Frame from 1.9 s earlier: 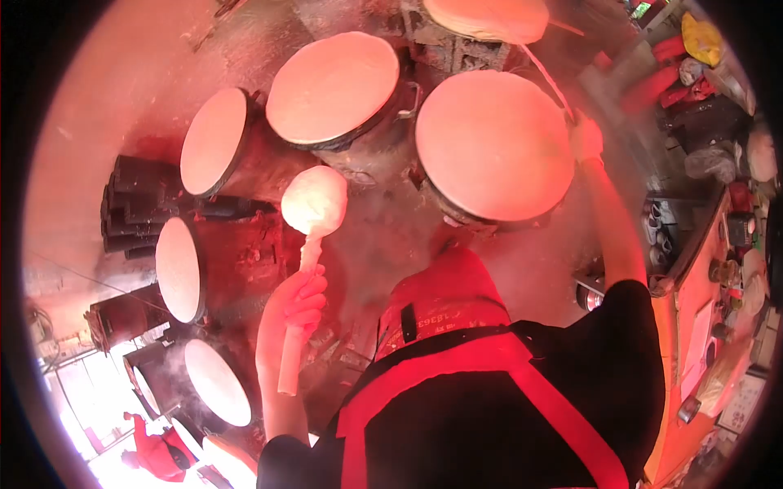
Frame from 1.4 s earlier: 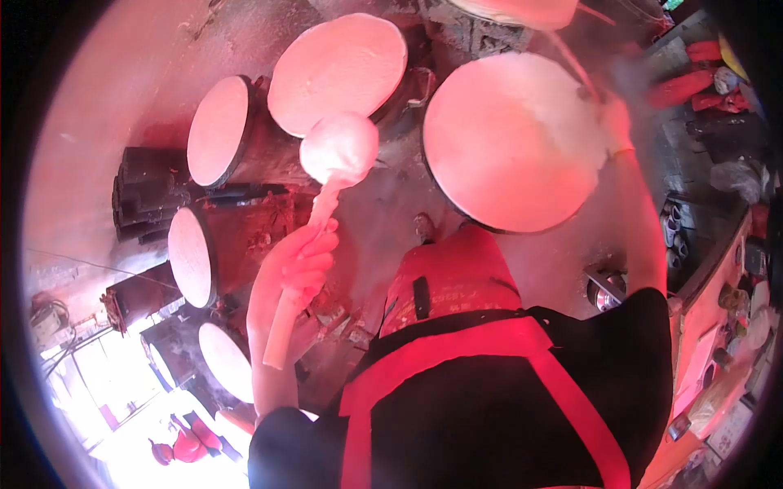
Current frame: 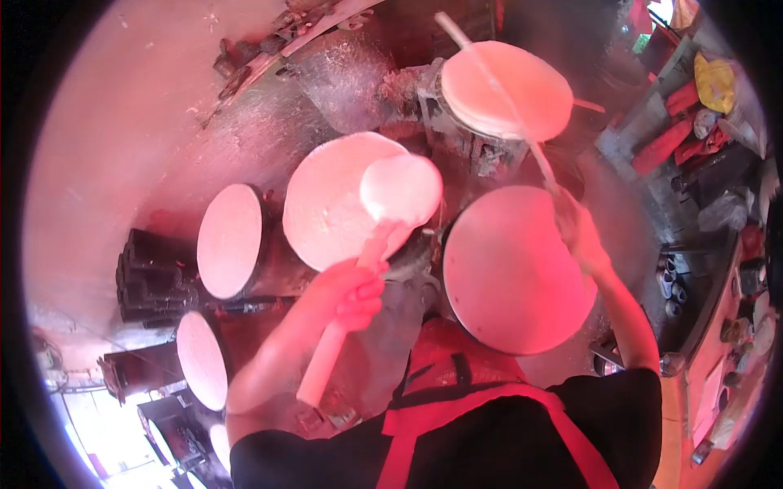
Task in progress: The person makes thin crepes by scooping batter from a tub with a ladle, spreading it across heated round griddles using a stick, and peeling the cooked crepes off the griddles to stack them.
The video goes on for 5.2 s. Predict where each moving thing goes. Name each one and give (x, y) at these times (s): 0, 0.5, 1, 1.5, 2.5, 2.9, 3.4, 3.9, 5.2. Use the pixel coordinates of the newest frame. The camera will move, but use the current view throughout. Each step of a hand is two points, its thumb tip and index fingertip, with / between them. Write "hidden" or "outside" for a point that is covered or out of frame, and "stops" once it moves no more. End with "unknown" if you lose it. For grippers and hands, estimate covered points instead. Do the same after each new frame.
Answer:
ladle with pale handle: (378, 244) (594, 317) (583, 274) (444, 419) (453, 439) (468, 454) (472, 466) (464, 443) (384, 476)
long wooden spreading stick: (529, 141) (628, 338) (590, 310) (551, 318) (575, 301) (589, 310) (579, 282) (567, 345) (465, 398)
left hand: (372, 263)/(386, 265) (588, 327)/(583, 316) (590, 281)/(592, 272) (458, 425)/(466, 432) (461, 438)/(472, 432) (475, 451)/(485, 444) (486, 465)/(491, 458) (466, 450)/(477, 448) (394, 482)/(403, 480)
right hand: (555, 203)/(552, 183) (636, 378)/(637, 355) (589, 323)/(584, 309) (556, 314)/(558, 301) (577, 307)/(577, 289) (596, 313)/(587, 300) (602, 295)/(589, 285) (600, 372)/(598, 357) (471, 402)/(465, 393)

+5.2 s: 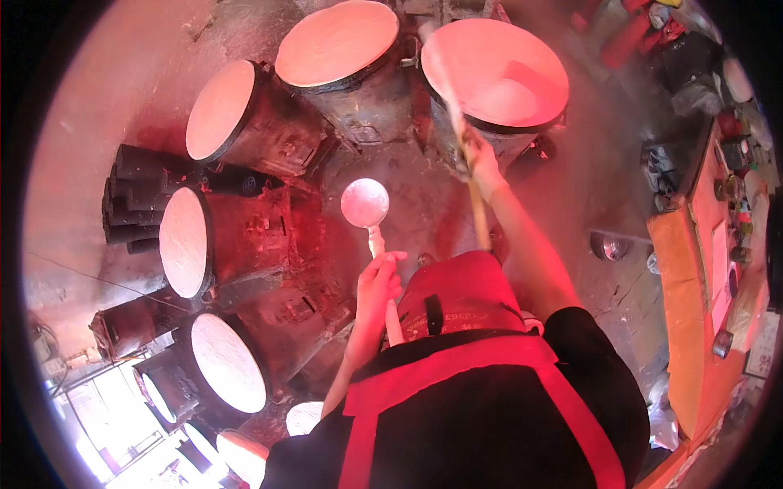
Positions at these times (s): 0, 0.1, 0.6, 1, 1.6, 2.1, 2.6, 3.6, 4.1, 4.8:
ladle with pale handle: (377, 244) (388, 233) (467, 195) (493, 174) (482, 165) (481, 129) (484, 90) (307, 192) (240, 134) (239, 30)
long wooden spreading stick: (460, 132) (490, 138) (545, 128) (554, 97) (567, 120) (550, 120) (541, 111) (428, 85) (281, 81) outside
thin round crepe: (336, 43) (336, 43) (336, 43) (336, 43) (336, 43) (336, 43) (336, 43) (336, 43) (332, 43) outside
left hand: (391, 253)/(403, 253) (403, 243)/(415, 243) (476, 205)/(488, 205) (494, 186)/(501, 189) (490, 181)/(494, 182) (489, 139)/(489, 143) (498, 109)/(500, 103) (309, 195)/(317, 194) (241, 137)/(250, 133) (236, 36)/(244, 31)
right hand: (467, 131)/(460, 131) (497, 150)/(494, 142) (561, 155)/(556, 144) (565, 114)/(554, 104) (564, 130)/(564, 120) (572, 146)/(565, 135) (554, 128)/(547, 121) (446, 113)/(447, 110) (316, 64)/(307, 60) outside

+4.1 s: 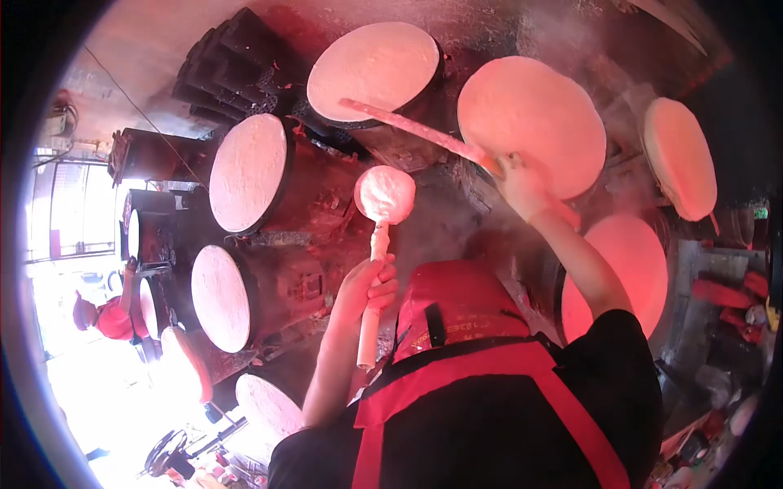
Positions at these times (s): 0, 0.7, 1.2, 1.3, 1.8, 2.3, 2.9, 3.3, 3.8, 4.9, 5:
ladle with pale handle: (379, 244) (472, 68) (583, 84) (607, 99) (577, 93) (453, 71) (389, 136) (387, 160) (407, 213) (432, 244) (430, 241)
long wooden spreading stick: (459, 148) (759, 189) (700, 222) (705, 229) (605, 205) (549, 200) (532, 163) (554, 168) (571, 173) (565, 159) (569, 179)
thin round crepe: (531, 126) (710, 114) (682, 157) stops
left hand: (379, 254)/(391, 254) (462, 75)/(477, 79) (573, 88)/(584, 99) (605, 110)/(607, 116) (566, 108)/(566, 98) (458, 83)/(460, 90) (400, 152)/(398, 155) (402, 175)/(398, 181) (429, 224)/(432, 215) (459, 261)/(453, 247) (457, 257)/(450, 243)
right hand: (505, 169)/(502, 153) (755, 174)/(754, 171) (705, 211)/(703, 209) (704, 214)/(703, 211) (585, 232)/(598, 223) (539, 198)/(551, 197) (532, 156)/(539, 154) (553, 164)/(555, 152) (582, 187)/(575, 175) (588, 173)/(576, 163) (598, 200)/(586, 186)

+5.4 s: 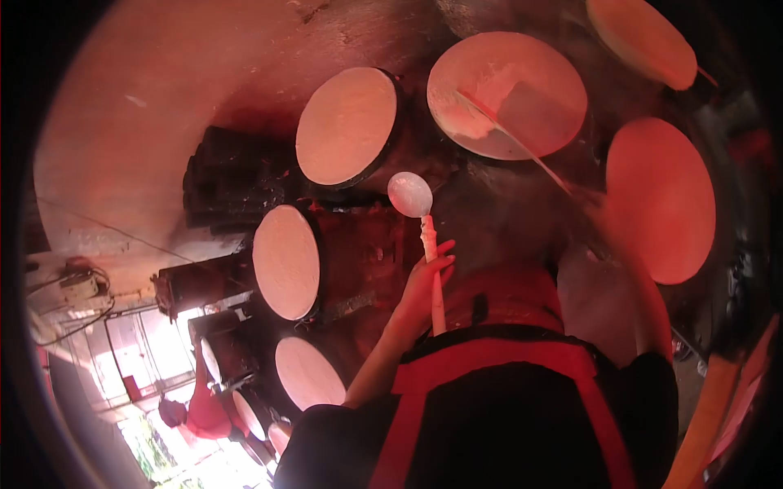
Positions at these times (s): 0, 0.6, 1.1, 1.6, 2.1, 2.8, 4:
ladle with pale handle: (428, 238) (351, 317) (377, 302) (444, 272) (462, 250) (442, 248) (448, 183)
long wooden spreading stick: (544, 167) (419, 141) (483, 199) (516, 185) (529, 131) (523, 155) (517, 185)
left hand: (449, 255)/(449, 240) (369, 328)/(372, 315) (395, 319)/(399, 303) (467, 291)/(467, 271) (483, 265)/(483, 261) (455, 265)/(455, 258) (453, 183)/(459, 185)
right hand: (582, 197)/(572, 182) (415, 135)/(421, 128) (485, 172)/(483, 166) (527, 200)/(522, 183) (542, 151)/(541, 133) (529, 168)/(530, 157) (541, 212)/(539, 195)

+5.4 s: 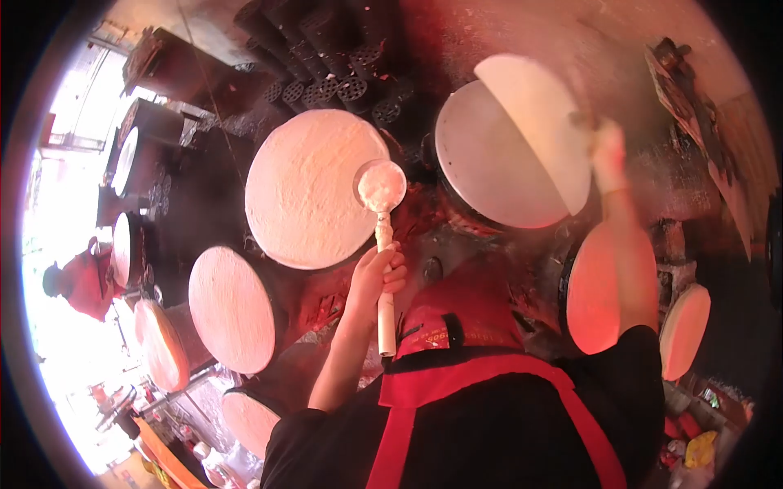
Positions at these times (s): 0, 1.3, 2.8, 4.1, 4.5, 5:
ladle with pale handle: (384, 237) (518, 411) outside (468, 313) (578, 170) (576, 178)
long wooden spreading stick: (585, 121) (662, 354) (334, 456) (538, 256) (607, 228) (578, 251)
thin round crepe: (538, 128) (690, 346) stops
left hand: (390, 244)/(400, 241) (511, 417)/(524, 412) outside (452, 320)/(461, 314) (600, 175)/(564, 172) (575, 195)/(567, 181)
right hand: (573, 112)/(577, 114) (663, 343)/(661, 334) (354, 426)/(332, 441) (549, 292)/(544, 283) (611, 259)/(613, 234) (572, 264)/(580, 246)

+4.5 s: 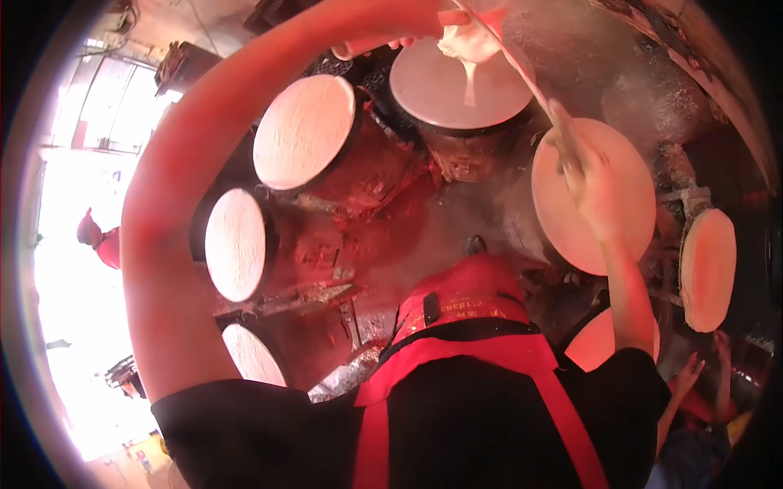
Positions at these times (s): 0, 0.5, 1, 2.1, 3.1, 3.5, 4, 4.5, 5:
ladle with pale handle: (434, 24) (506, 72) (466, 4) (312, 164) (356, 213) (368, 251) (358, 225) (280, 282) (269, 300)
long wooden spreading stick: (544, 104) (547, 164) (518, 147) (464, 115) (502, 95) (503, 88) (517, 176) (368, 130) (356, 133)
left hand: (466, 20)/(422, 33) (510, 89)/(498, 79) (452, 18)/(456, 21) (333, 184)/(329, 190) (389, 229)/(386, 214) (402, 263)/(395, 248) (379, 253)/(383, 237) (300, 309)/(301, 290) (286, 322)/(288, 304)
right hand: (564, 142)/(558, 112) (541, 181)/(548, 160) (523, 146)/(530, 134) (466, 101)/(474, 92) (526, 108)/(515, 102) (530, 97)/(533, 104) (546, 203)/(537, 187) (367, 132)/(371, 120) (359, 128)/(369, 114)

